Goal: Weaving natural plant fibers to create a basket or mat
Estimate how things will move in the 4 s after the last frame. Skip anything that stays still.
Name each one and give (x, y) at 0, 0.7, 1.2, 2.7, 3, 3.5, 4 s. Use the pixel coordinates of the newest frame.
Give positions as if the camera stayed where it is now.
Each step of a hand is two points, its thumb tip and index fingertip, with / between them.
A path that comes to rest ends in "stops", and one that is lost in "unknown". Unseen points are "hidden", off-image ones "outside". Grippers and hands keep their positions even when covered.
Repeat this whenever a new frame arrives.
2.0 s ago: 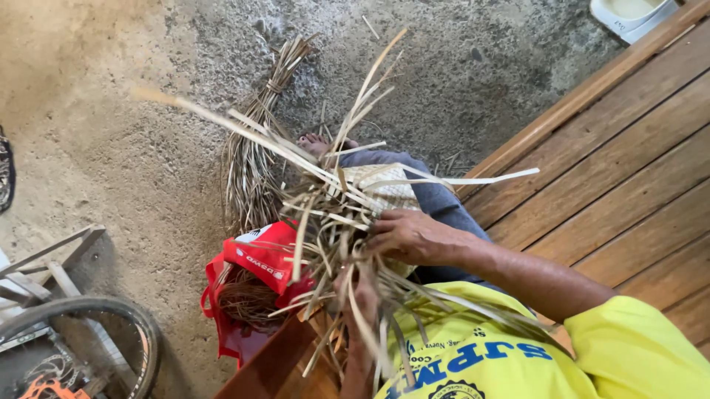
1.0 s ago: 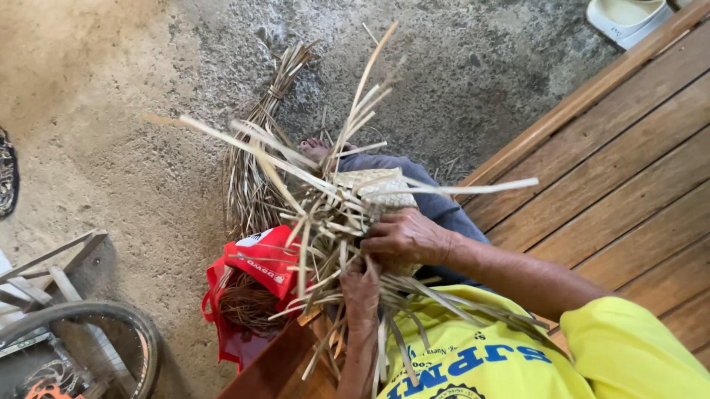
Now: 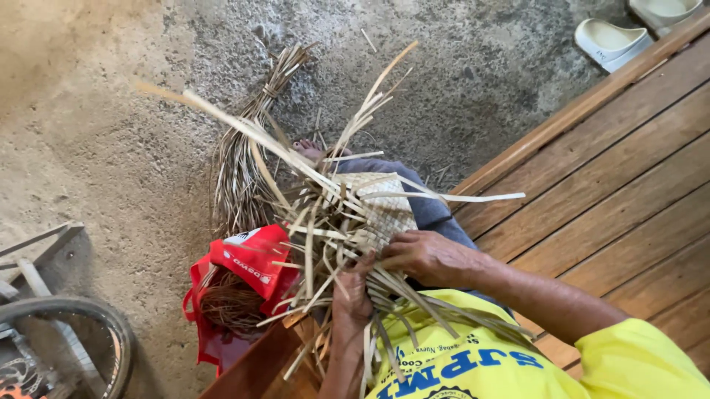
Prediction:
left hand: (378, 249)/(374, 247) (362, 265)/(364, 262) (364, 261)/(367, 263) (357, 280)/(349, 272) (379, 267)/(376, 259) (374, 265)/(374, 264) (373, 267)/(370, 263)
right hand: (394, 268)/(380, 271) (372, 275)/(357, 273) (378, 265)/(366, 247) (367, 266)/(361, 255) (372, 268)/(365, 267) (384, 281)/(360, 273) (364, 265)/(359, 258)

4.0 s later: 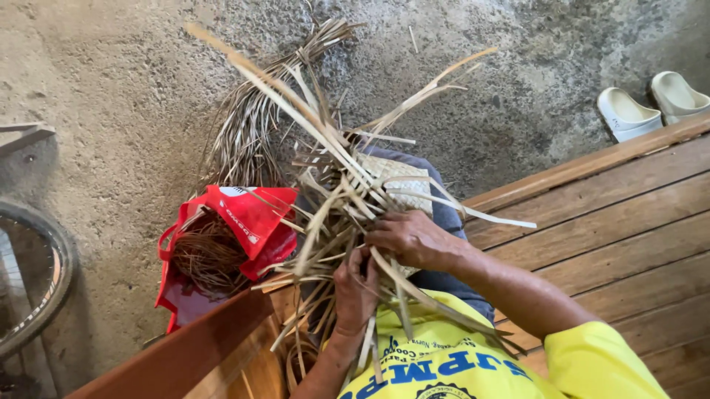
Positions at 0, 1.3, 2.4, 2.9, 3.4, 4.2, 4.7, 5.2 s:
left hand: (375, 256)/(373, 252) (377, 240)/(377, 243) (380, 239)/(376, 253) (368, 244)/(374, 252) (380, 234)/(370, 239) (363, 244)/(352, 250) (356, 245)/(357, 242) (358, 251)/(358, 251)
right hand: (374, 251)/(367, 243) (407, 289)/(401, 289) (377, 231)/(380, 228) (382, 243)/(380, 239) (397, 256)/(384, 254) (371, 320)/(362, 320) (400, 245)/(385, 244) (367, 251)/(368, 238)

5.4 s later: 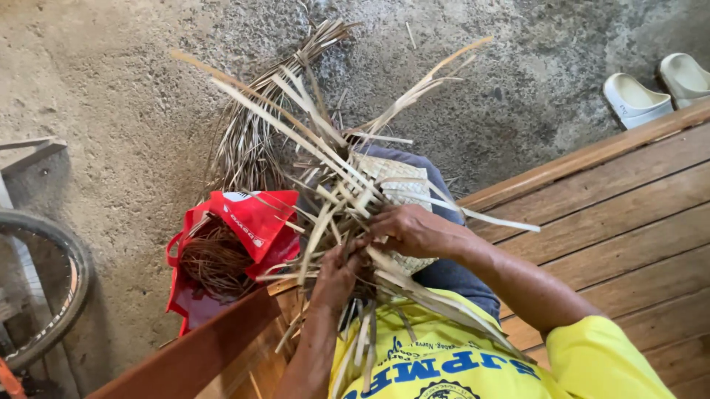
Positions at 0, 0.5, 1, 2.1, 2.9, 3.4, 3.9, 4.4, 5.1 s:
left hand: (365, 258)/(368, 245) (369, 250)/(377, 251) (367, 246)/(375, 245) (358, 256)/(357, 254) (373, 247)/(374, 240) (378, 233)/(360, 224) (377, 235)/(373, 231) (367, 244)/(358, 236) (367, 242)/(335, 242)
right hand: (372, 247)/(377, 245) (366, 251)/(383, 242) (394, 256)/(374, 244) (375, 243)/(371, 242) (382, 238)/(369, 228) (380, 227)/(377, 219) (394, 249)/(384, 245) (383, 241)/(372, 228) (386, 319)/(366, 322)

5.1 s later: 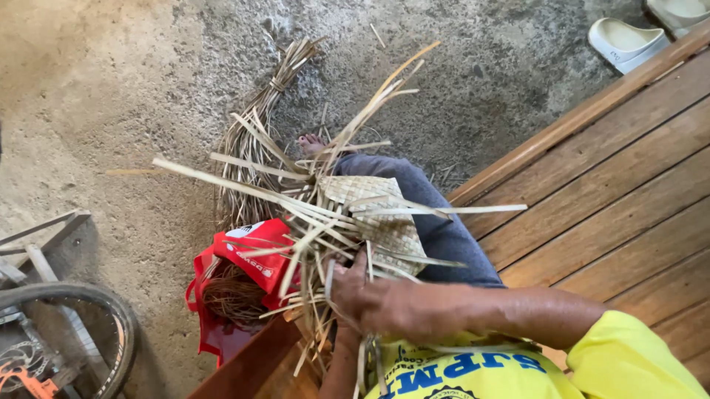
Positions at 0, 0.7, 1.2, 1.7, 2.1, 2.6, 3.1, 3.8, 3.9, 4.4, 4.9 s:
left hand: (365, 252)/(337, 257) (356, 265)/(353, 258) (349, 271)/(348, 257) (359, 264)/(357, 258) (357, 266)/(359, 257) (359, 266)/(357, 256) (353, 279)/(357, 253) (347, 263)/(354, 254) (359, 258)/(362, 264) (363, 261)/(361, 251) (367, 251)/(368, 248)
right hand: (384, 331)/(365, 337) (373, 253)/(354, 245) (352, 256)/(345, 247) (377, 272)/(356, 269) (380, 280)/(361, 272) (372, 267)/(355, 261) (353, 251)/(343, 252) (378, 275)/(364, 266) (381, 274)/(369, 267) (364, 254)/(358, 248) (362, 241)/(368, 237)

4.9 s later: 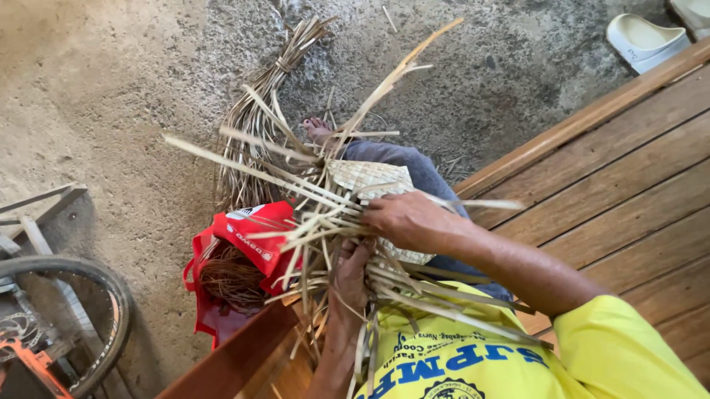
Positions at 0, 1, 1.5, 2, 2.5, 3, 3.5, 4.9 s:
partly woven palm-leaf basket: (366, 206) (363, 209) (368, 209) (361, 207) (373, 211) (390, 165) (389, 168) (374, 193)
left hand: (375, 239)/(376, 235) (350, 248)/(357, 236) (356, 255)/(351, 237) (349, 238)/(360, 232) (367, 250)/(353, 250) (377, 141)/(370, 139) (367, 232)/(371, 228) (351, 242)/(354, 228)
right hand: (371, 228)/(377, 224) (381, 242)/(372, 235) (434, 315)/(420, 309) (369, 250)/(359, 239) (398, 197)/(402, 156) (417, 130)/(417, 128) (434, 183)/(447, 162) (523, 157)/(502, 156)

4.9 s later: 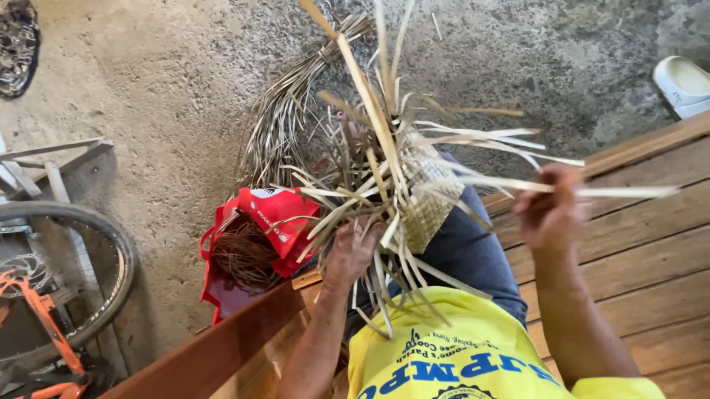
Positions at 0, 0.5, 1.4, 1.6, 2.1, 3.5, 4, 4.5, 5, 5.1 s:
partly woven palm-leaf basket: (406, 191) (409, 187) (396, 178) stops
left hand: (373, 236)/(378, 222) (384, 231)/(380, 225) (377, 231)/(381, 223) (380, 230)/(367, 232) (378, 235)/(380, 229) (377, 233)/(374, 219) (383, 220)/(380, 214) (379, 221)/(379, 223) (375, 218)/(375, 212) (377, 217)/(380, 210)
right hand: (570, 176)/(547, 172) (420, 239)/(413, 229) (384, 226)/(392, 227) (383, 221)/(388, 224) (384, 229)/(378, 227) (380, 212)/(387, 209) (386, 211)/(396, 208) (392, 216)/(387, 214) (408, 225)/(392, 218) (408, 221)/(390, 212)

